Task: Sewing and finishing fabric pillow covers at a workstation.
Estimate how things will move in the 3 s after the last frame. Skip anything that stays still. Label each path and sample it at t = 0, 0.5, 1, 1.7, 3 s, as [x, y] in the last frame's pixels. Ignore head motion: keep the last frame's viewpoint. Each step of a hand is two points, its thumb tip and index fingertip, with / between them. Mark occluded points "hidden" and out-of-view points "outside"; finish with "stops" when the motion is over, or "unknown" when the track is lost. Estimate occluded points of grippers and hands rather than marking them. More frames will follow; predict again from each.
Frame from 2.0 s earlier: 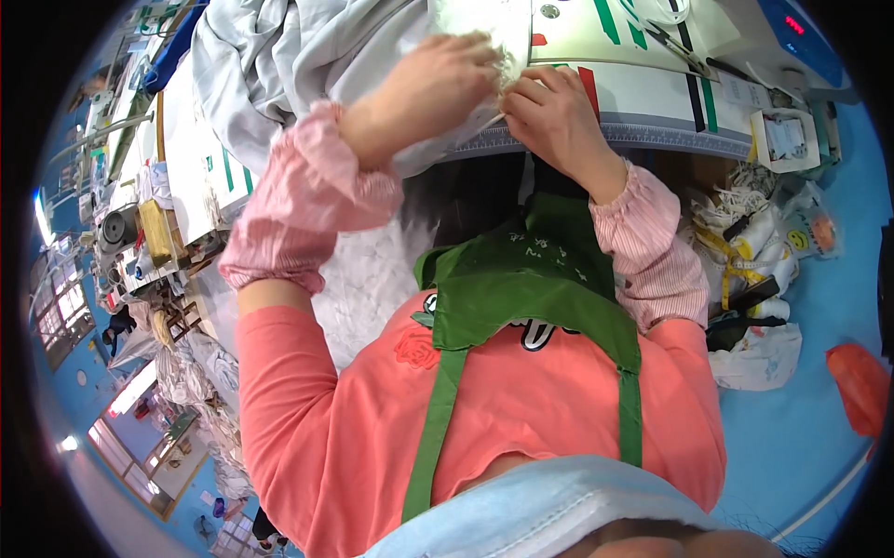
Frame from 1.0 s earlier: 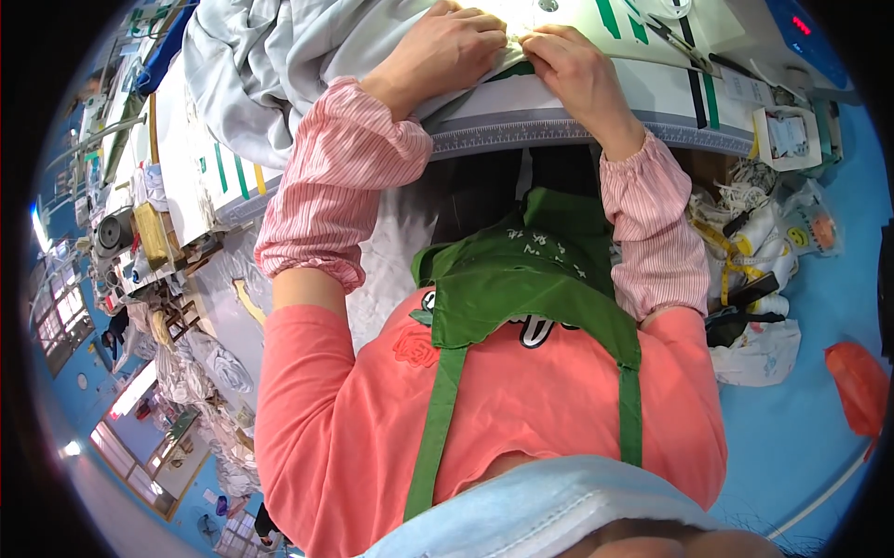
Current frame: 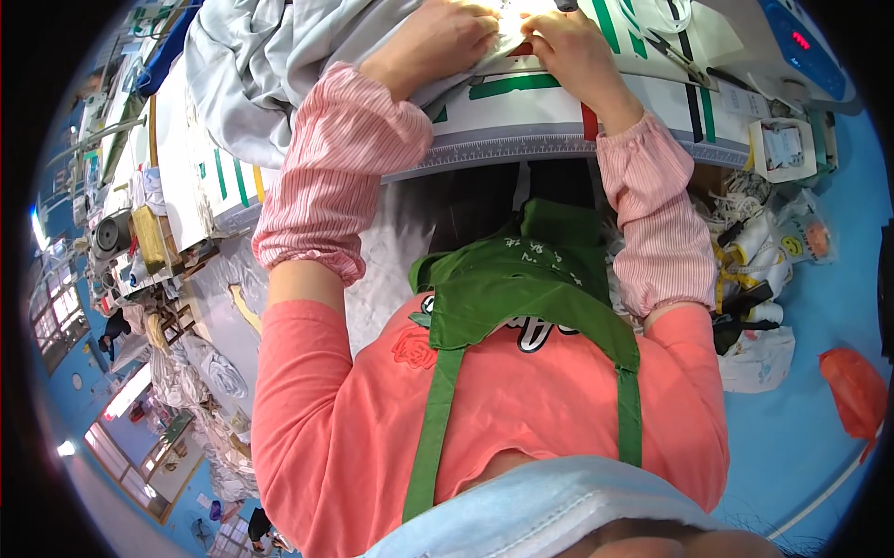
light grey fabric pillow cover: [284, 63] [279, 52] [283, 45] [292, 37] [289, 34]
left hand: [492, 47]/[484, 43] [454, 17]/[459, 11] [486, 48]/[496, 35] [489, 41]/[502, 27] [488, 39]/[502, 25]
right hand: [530, 35]/[530, 29] [538, 30]/[541, 20] [533, 41]/[535, 27] [540, 43]/[540, 26] [560, 14]/[568, 7]

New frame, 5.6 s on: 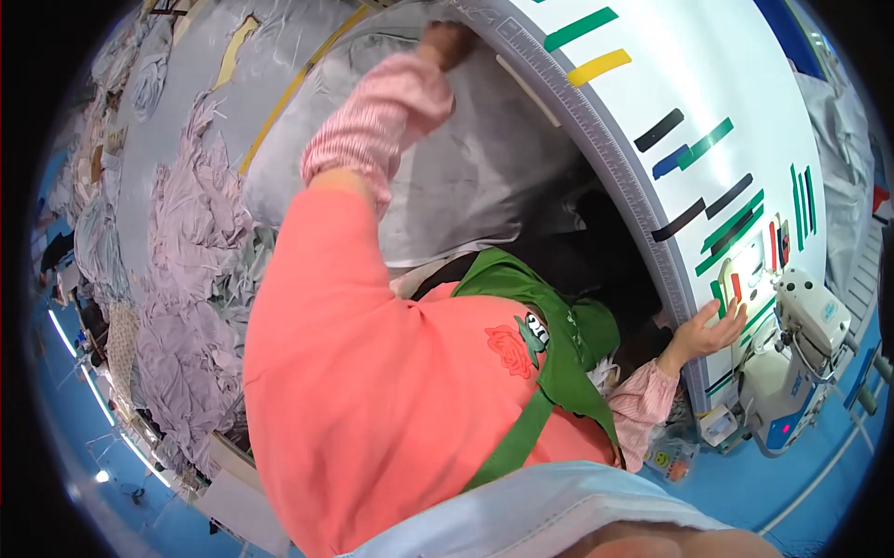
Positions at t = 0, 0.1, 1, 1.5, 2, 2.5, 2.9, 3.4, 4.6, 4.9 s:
grey pillow cover with green patterned edge: [454, 174] [454, 174] [469, 204] [469, 243] [475, 250] [487, 257] [490, 249] [477, 253] [492, 265] [497, 264]
left hand: [470, 47]/[473, 36] [480, 82]/[486, 73] [511, 162]/[531, 154] [545, 246]/[541, 244] [556, 235]/[537, 252] [565, 239]/[566, 256] [560, 249]/[565, 236] [569, 253]/[573, 237] [367, 108]/[341, 118] [360, 111]/[342, 119]
right hand: [718, 301]/[735, 298] [719, 299]/[737, 295] [541, 224]/[587, 192] [560, 253]/[572, 243] [569, 253]/[578, 255] [570, 263]/[578, 272] [585, 257]/[595, 252] [588, 258]/[596, 258] [677, 416]/[691, 403] [675, 415]/[689, 402]

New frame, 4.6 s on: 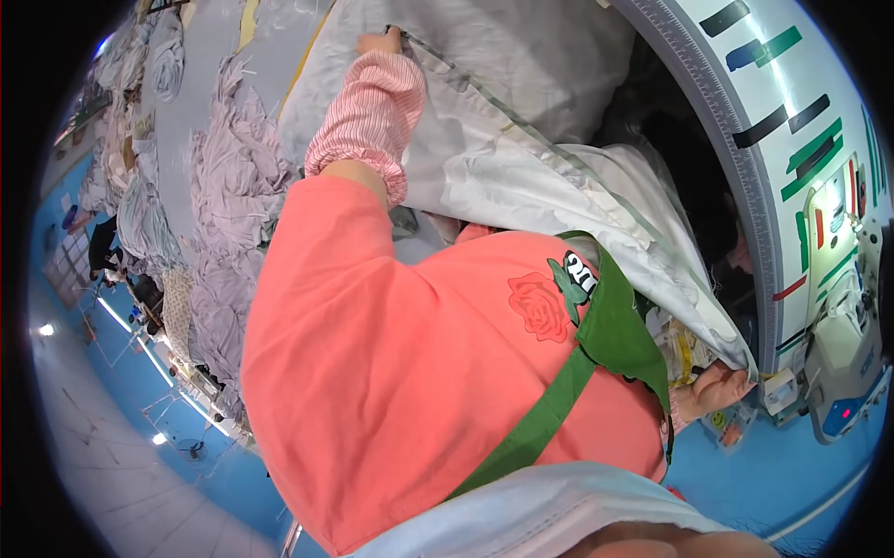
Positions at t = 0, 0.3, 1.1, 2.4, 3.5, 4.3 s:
grey pillow cover with green patterned edge: [552, 181] [558, 181] [540, 221] [614, 162] [648, 165] [657, 199]
small dark thread snips: hidden hidden hidden hidden [796, 315] [702, 236]
right hand: [743, 375]/[760, 361] [742, 373]/[758, 360] [772, 420]/[780, 415] [682, 356]/[680, 359] [803, 320]/[805, 309] [682, 231]/[691, 227]

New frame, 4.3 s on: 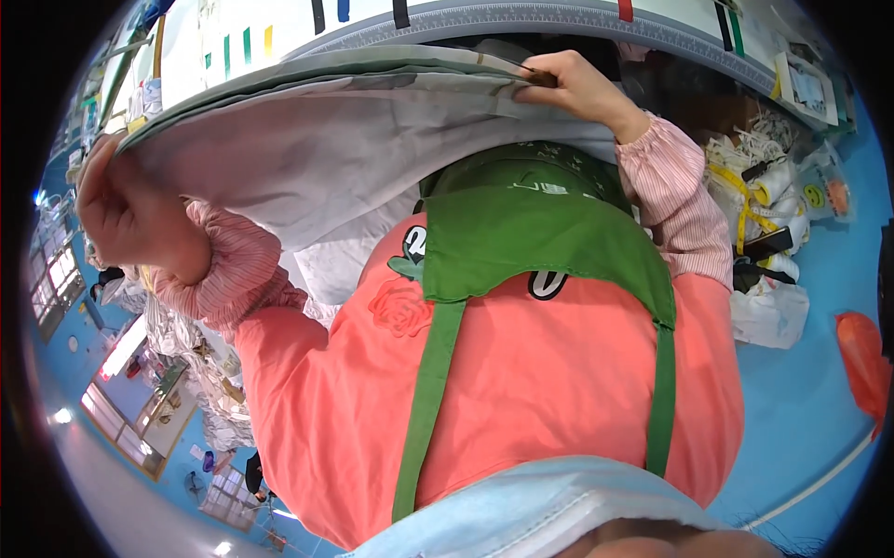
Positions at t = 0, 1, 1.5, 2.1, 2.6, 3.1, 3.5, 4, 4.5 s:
grey pillow cover with green patterned edge: [335, 146] [385, 137] [394, 142] [379, 125] [391, 113] [428, 116] stops
small dark thread snips: [538, 77] [631, 102] [643, 111] [667, 106] [681, 104] [651, 53] [650, 46] [657, 46] [658, 41]
left hand: [117, 147]/[110, 142] [148, 188]/[150, 181] [210, 135]/[211, 129] [247, 107]/[246, 102] [254, 95]/[252, 97] [241, 109]/[241, 107] [238, 113]/[238, 112] [239, 112]/[238, 110] [242, 104]/[242, 102]
right hand: [517, 95]/[524, 84] [619, 102]/[620, 96] [636, 112]/[640, 103] [644, 103]/[642, 99] [652, 95]/[650, 89] [625, 60]/[627, 57] [628, 47]/[632, 46] [645, 42]/[653, 39] [648, 41]/[656, 40]

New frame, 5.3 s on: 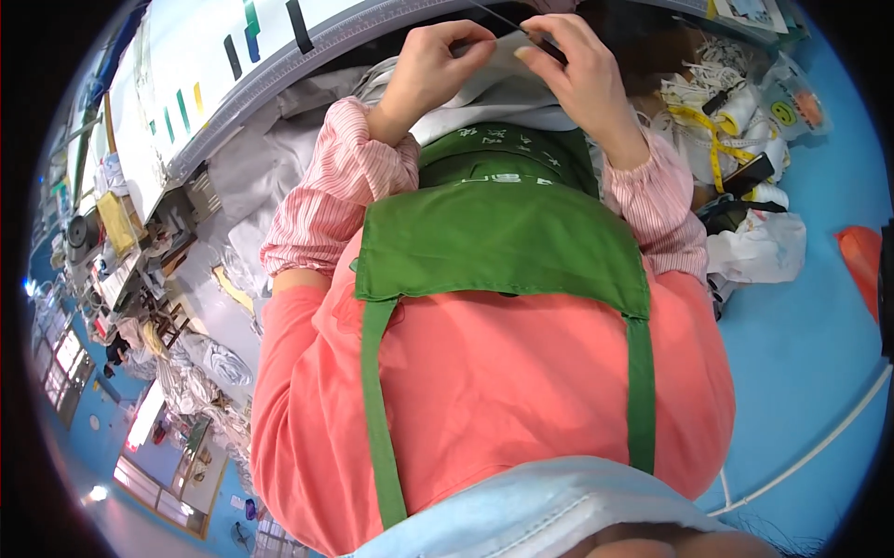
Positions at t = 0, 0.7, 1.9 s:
grey pillow cover with green patterned edge: [489, 91] [478, 78] [481, 69]
small dark thread snips: [538, 42] [524, 61] hidden
left hand: [492, 50]/[492, 43] [462, 25]/[462, 18] [473, 32]/[468, 28]
right hand: [525, 49]/[522, 34] [529, 78]/[526, 55] [488, 38]/[480, 39]

